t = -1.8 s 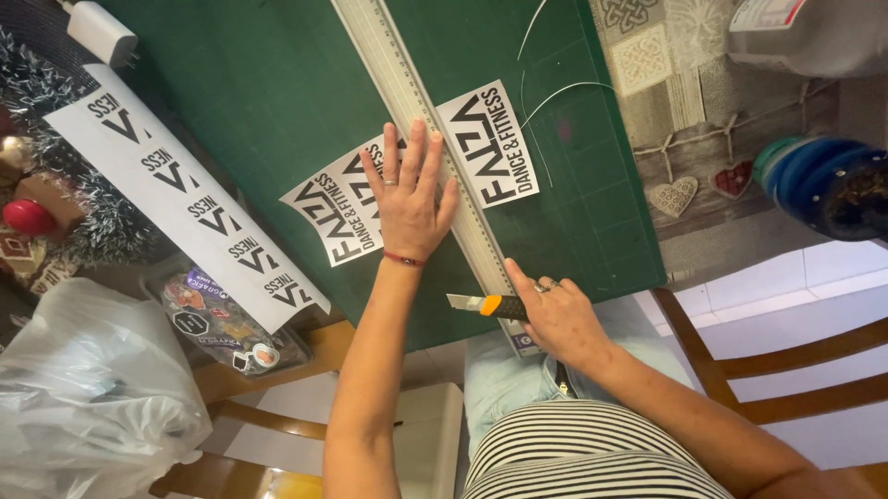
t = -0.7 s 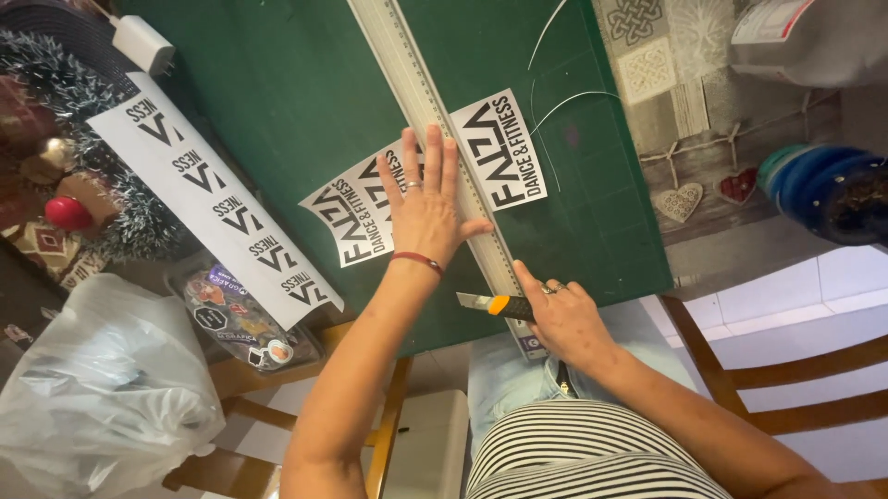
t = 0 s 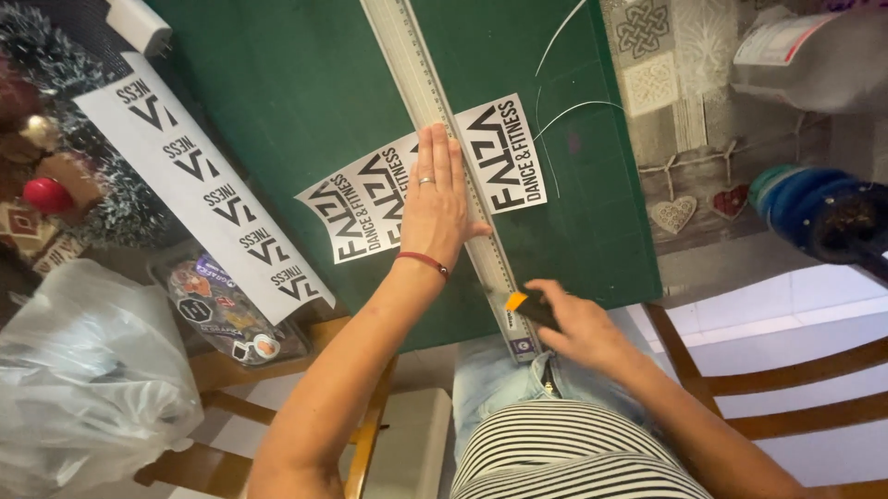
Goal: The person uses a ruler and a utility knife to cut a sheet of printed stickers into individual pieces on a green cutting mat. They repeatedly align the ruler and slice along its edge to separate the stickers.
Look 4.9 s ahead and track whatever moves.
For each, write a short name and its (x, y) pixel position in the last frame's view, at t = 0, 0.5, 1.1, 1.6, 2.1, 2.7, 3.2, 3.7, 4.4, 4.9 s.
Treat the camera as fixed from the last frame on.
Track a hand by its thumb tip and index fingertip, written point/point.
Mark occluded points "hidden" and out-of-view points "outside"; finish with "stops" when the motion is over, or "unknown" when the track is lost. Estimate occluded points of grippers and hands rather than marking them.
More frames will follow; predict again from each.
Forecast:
long silver ruler: (447, 155) (449, 158) (450, 157) (451, 157) (449, 157) (448, 155) (445, 147) (431, 157) (428, 136) (454, 139)
black and orange utility knife: (524, 305) (490, 171) (470, 159) (476, 174) (492, 219) (548, 280) (492, 84) outside (527, 201) (512, 285)
cut logo sticker: hidden hidden hidden hidden hidden (507, 152) (516, 159) outside outside outside
left hand: (490, 234)/(454, 141) (489, 236)/(453, 142) (485, 198)/(455, 142) (485, 221)/(456, 143) (488, 234)/(454, 141) (490, 235)/(456, 140) (491, 238)/(454, 142) (478, 221)/(438, 164) (452, 200)/(424, 160) (424, 193)/(401, 158)
right hand: (543, 333)/(532, 280) (500, 211)/(499, 159) (482, 200)/(473, 155) (489, 214)/(479, 170) (502, 257)/(492, 214) (566, 318)/(562, 260) (515, 124)/(513, 91) outside (502, 210)/(518, 203) (535, 301)/(532, 278)

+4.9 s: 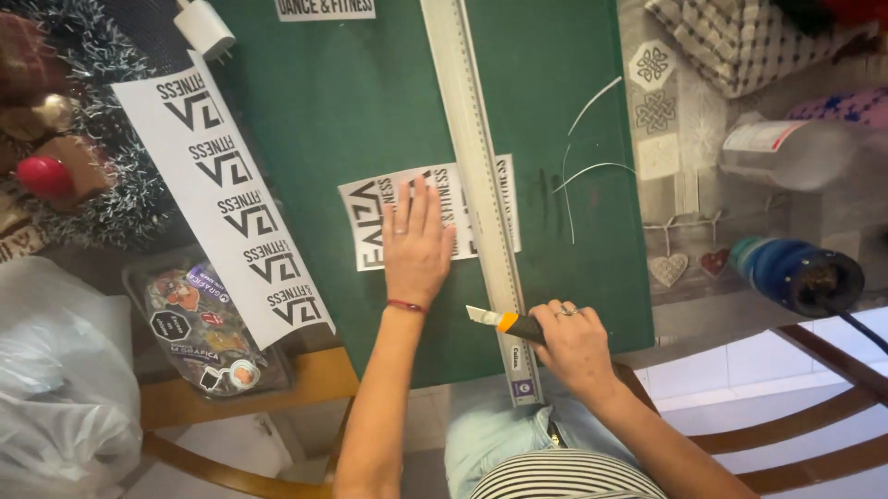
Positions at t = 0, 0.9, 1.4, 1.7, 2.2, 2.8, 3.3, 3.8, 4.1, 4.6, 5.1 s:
black and orange utility knife: (515, 324) (521, 342) (519, 348) (519, 350) (520, 349) (519, 349) (520, 349) (516, 347) (516, 348) (554, 239) (509, 184)
printed sticker sheet: (431, 212) (475, 197) (472, 199) (468, 199) (462, 200) stops
left hand: (452, 223)/(437, 188) (502, 216)/(483, 174) (483, 219)/(493, 179) (481, 220)/(497, 178) (486, 219)/(505, 177) (485, 215)/(503, 177) (497, 213)/(503, 176) (508, 223)/(506, 176) (508, 260)/(501, 179) (505, 266)/(496, 181) (501, 223)/(492, 179)
right hand: (535, 342)/(535, 318) (541, 362)/(539, 330) (540, 361)/(537, 316) (543, 364)/(536, 316) (544, 364)/(539, 315) (542, 365)/(538, 317) (541, 360)/(539, 318) (540, 366)/(538, 319) (541, 366)/(537, 320) (556, 280)/(564, 227) (514, 228)/(519, 179)

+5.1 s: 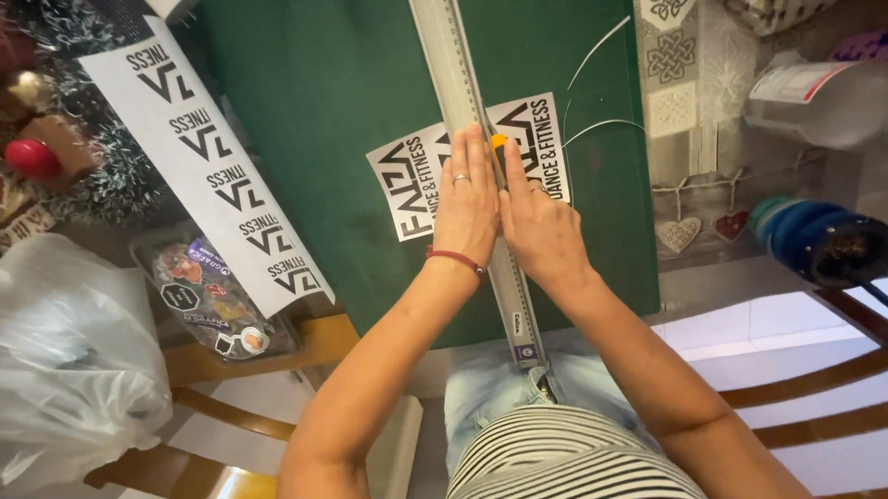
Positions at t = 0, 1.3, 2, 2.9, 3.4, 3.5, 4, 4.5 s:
long silver ruler: (475, 158) (479, 158) (490, 139) (489, 152) (489, 152) (490, 153) (495, 151) (477, 148)
black and orange utility knife: (499, 150) (580, 293) outside (536, 292) (542, 299) (529, 304) (522, 306) (520, 303)
printed sticker sheet: (468, 168) (468, 168) (468, 168) (446, 175) (504, 152) (504, 151) (511, 145) (509, 146)
cut logo sticker: hidden (536, 158) outside hidden hidden hidden hidden outside
left hand: (497, 190)/(485, 143) (500, 236)/(487, 144) (509, 230)/(490, 143) (429, 217)/(407, 162) (467, 203)/(455, 141) (468, 203)/(457, 140) (474, 191)/(466, 140) (463, 187)/(457, 130)
right hand: (506, 197)/(510, 145) (590, 326)/(585, 283) outside (541, 301)/(542, 257) (554, 308)/(549, 264) (549, 312)/(541, 268) (547, 316)/(540, 269) (546, 315)/(532, 267)

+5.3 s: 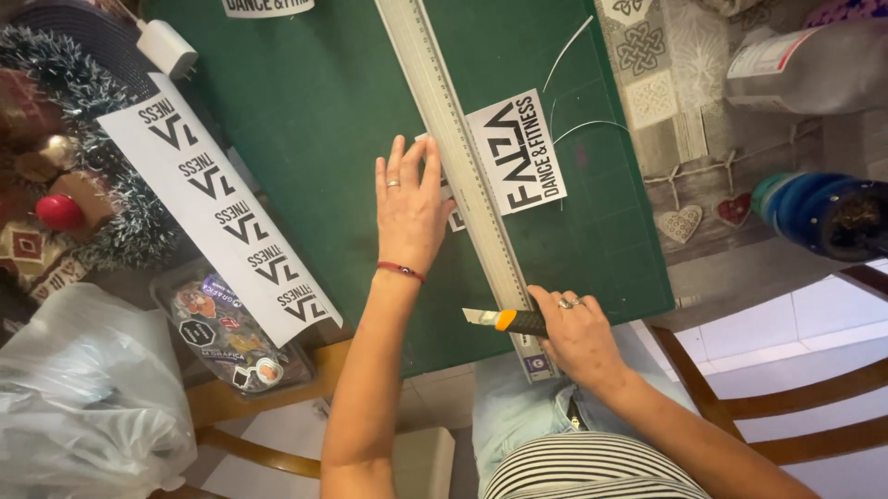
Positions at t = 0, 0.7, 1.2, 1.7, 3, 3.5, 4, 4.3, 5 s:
black and orange utility knife: (513, 322) (515, 322) (515, 324) (514, 323) (516, 324) (517, 324) (516, 323) (516, 325) (514, 168)
left hand: (448, 206)/(433, 142) (447, 207)/(440, 141) (446, 209)/(440, 142) (446, 209)/(439, 141) (447, 209)/(440, 141) (447, 209)/(440, 141) (455, 193)/(441, 139) (470, 202)/(445, 140) (500, 231)/(471, 142)
right hand: (548, 336)/(534, 288) (546, 333)/(539, 289) (547, 337)/(538, 290) (548, 337)/(536, 290) (549, 338)/(537, 290) (549, 337)/(537, 290) (549, 335)/(537, 289) (549, 338)/(537, 289) (525, 212)/(524, 163)

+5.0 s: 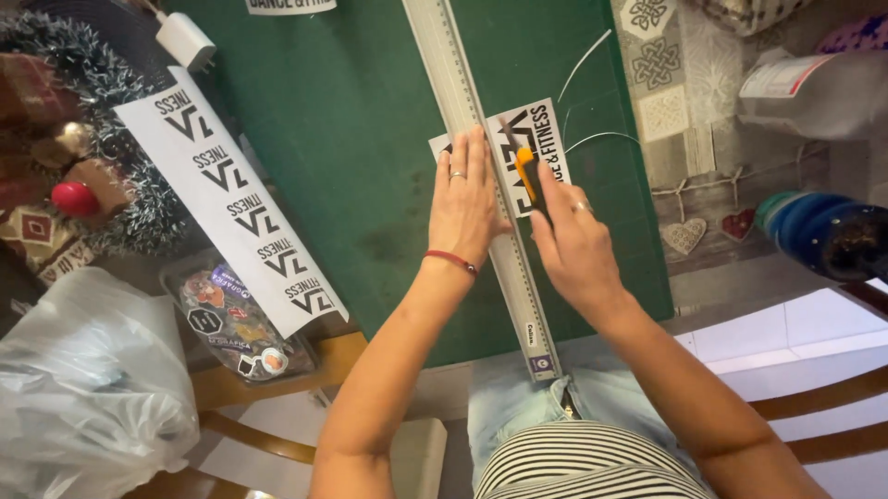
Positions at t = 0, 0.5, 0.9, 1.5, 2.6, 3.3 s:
long silver ruler: (479, 169) (478, 164) (477, 168) (476, 168) (444, 214) (384, 176)
black and orange utility knife: (530, 173) (502, 154) (512, 193) (565, 292) (526, 99) (439, 170)
printed sticker sheet: (499, 166) (499, 166) (499, 166) (499, 166) (499, 166) (485, 178)
cut logo sticker: hidden hidden hidden (535, 162) (526, 170) (471, 185)
left hand: (510, 232)/(487, 144) (509, 200)/(487, 144) (502, 202)/(485, 144) (506, 232)/(485, 142) (470, 332)/(413, 296) (412, 327)/(366, 295)
right hand: (538, 217)/(540, 170) (516, 200)/(506, 155) (523, 242)/(512, 199) (581, 326)/(570, 282) (548, 140)/(530, 99) (468, 189)/(439, 156)

